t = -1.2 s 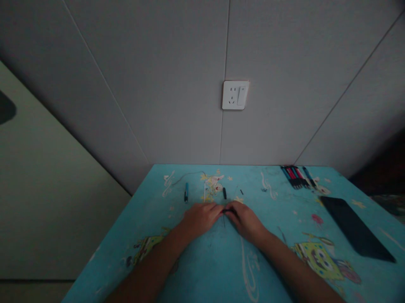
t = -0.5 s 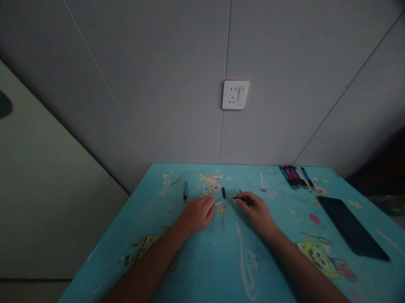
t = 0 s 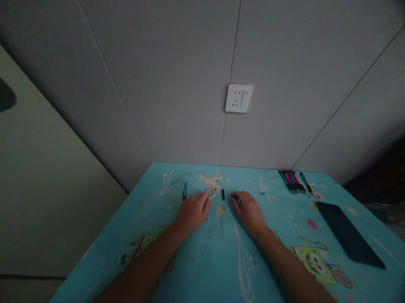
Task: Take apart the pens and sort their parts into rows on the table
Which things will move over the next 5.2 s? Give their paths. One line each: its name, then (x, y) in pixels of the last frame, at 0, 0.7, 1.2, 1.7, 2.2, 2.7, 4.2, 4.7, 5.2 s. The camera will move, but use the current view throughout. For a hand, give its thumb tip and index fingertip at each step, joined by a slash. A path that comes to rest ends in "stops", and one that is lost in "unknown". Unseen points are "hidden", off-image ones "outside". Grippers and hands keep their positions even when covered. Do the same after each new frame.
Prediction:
black pen grip: (237, 199) (227, 196) stops
white ink refill: (212, 197) (213, 198) (213, 198) (214, 199) (215, 199) (221, 206) (215, 165) (230, 170) (206, 170)
left hand: (208, 200)/(208, 203) (210, 201)/(209, 203) (210, 202)/(210, 203) (210, 202)/(210, 204) (211, 203)/(210, 204) (215, 208)/(215, 209) (210, 177)/(213, 172) (222, 182)/(226, 177) (205, 182)/(209, 171)
right hand: (235, 199)/(232, 195) (228, 205)/(228, 196) (229, 200)/(226, 197) (230, 200)/(226, 197) (232, 199)/(229, 194) (230, 206)/(227, 206) unknown

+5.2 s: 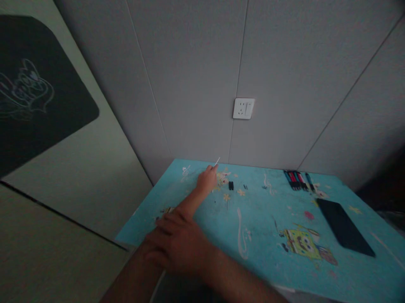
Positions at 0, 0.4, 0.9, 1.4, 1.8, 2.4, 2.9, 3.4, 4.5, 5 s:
red pen barrel: hidden hidden hidden (203, 176) (212, 188) (233, 196) (232, 182) (217, 188) (195, 178) (195, 178)
white ink refill: (216, 162) (220, 169) (215, 172) (215, 183) stops
left hand: (215, 172)/(219, 164) (214, 181)/(219, 176) (210, 184)/(216, 178) (203, 175)/(206, 171) (209, 179)/(211, 178) (226, 198)/(230, 196) (216, 190)/(220, 192) (217, 188)/(217, 194) (216, 189)/(220, 189) (219, 197)/(225, 192)
right hand: (166, 226)/(168, 223) (222, 179)/(221, 180) (214, 170)/(212, 174) (217, 180)/(218, 180) (217, 193)/(214, 185) (236, 193)/(234, 196) (234, 195)/(231, 187) (224, 206)/(218, 194) (222, 203)/(217, 198) (218, 203)/(218, 201)

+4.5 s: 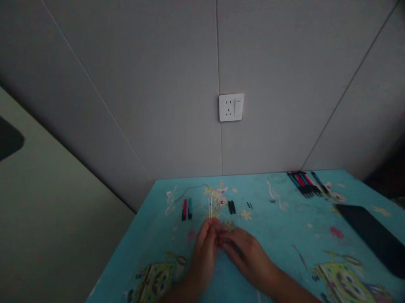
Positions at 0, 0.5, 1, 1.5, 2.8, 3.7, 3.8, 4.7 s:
left hand: (214, 226)/(219, 222) (220, 235)/(226, 223) (204, 218)/(208, 207) (210, 224)/(218, 217) (182, 205)/(184, 202) (195, 216)/(199, 216) (197, 218)/(200, 216) (195, 214)/(198, 205)
right hand: (226, 247)/(218, 240) (220, 246)/(220, 241) (249, 213)/(249, 218) (238, 223)/(239, 231) (238, 224)/(240, 232) (237, 227)/(239, 233) (237, 227)/(238, 233) (236, 230)/(238, 231)

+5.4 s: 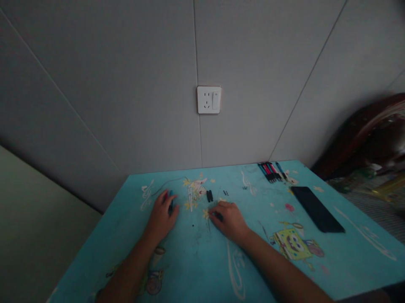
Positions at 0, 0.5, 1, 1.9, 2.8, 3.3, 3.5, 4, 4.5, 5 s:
small metal pen tips: (245, 188) (245, 188) (245, 188) (245, 188) (245, 188) (245, 188) (245, 188) (245, 188) (242, 187) (233, 189)
left hand: (177, 205)/(177, 196) (178, 204)/(178, 196) (199, 226)/(205, 220) (192, 214)/(198, 205) (193, 209)/(197, 207) stops
right hand: (212, 216)/(211, 214) (212, 216)/(211, 216) (211, 219)/(210, 218) (216, 209)/(211, 205) (254, 175)/(253, 174) (253, 189)/(249, 185) (252, 189)/(249, 185) (249, 189)/(248, 183) (243, 189)/(242, 189) (235, 191)/(232, 189)

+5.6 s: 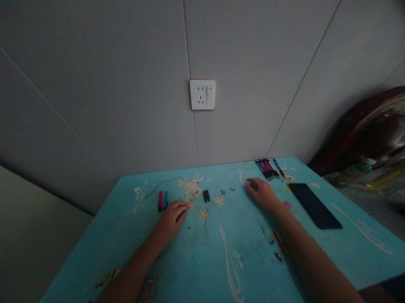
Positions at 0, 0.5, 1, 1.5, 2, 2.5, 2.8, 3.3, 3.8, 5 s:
blue pen with black grip: hidden hidden hidden (271, 174) (198, 213) (202, 218) (199, 213) (199, 213) (200, 215) (198, 219)
left hand: (187, 211)/(191, 208) (187, 211)/(191, 208) (187, 212)/(192, 207) (186, 211)/(192, 206) (191, 220)/(195, 210) (194, 223)/(193, 224) (192, 219)/(187, 227) (191, 218)/(187, 227) (192, 220)/(187, 229) (197, 225)/(198, 218)
right hand: (249, 186)/(247, 181) (241, 188)/(238, 182) (266, 179)/(267, 175) (268, 175)/(269, 174) (216, 209)/(209, 210) (216, 209)/(219, 219) (215, 210)/(213, 205) (217, 208)/(212, 205) (218, 208)/(213, 202) (208, 218)/(205, 220)

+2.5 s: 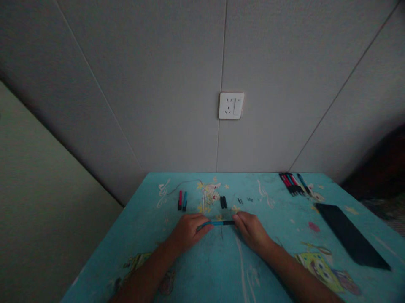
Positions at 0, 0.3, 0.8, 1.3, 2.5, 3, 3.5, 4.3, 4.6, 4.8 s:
left hand: (211, 227)/(210, 228) (209, 222)/(203, 230) (209, 222)/(203, 230) (209, 223)/(203, 232) (213, 230)/(215, 223) (222, 221)/(224, 223) (216, 225)/(221, 221) (216, 226)/(215, 229) (217, 224)/(217, 225) (217, 225)/(218, 224)
right hand: (234, 217)/(236, 228) (232, 218)/(231, 212) (236, 216)/(230, 212) (236, 216)/(231, 210) (226, 224)/(222, 227) (231, 221)/(235, 224) (230, 222)/(230, 232) (230, 228)/(227, 224) (231, 222)/(227, 224) (231, 223)/(226, 221)

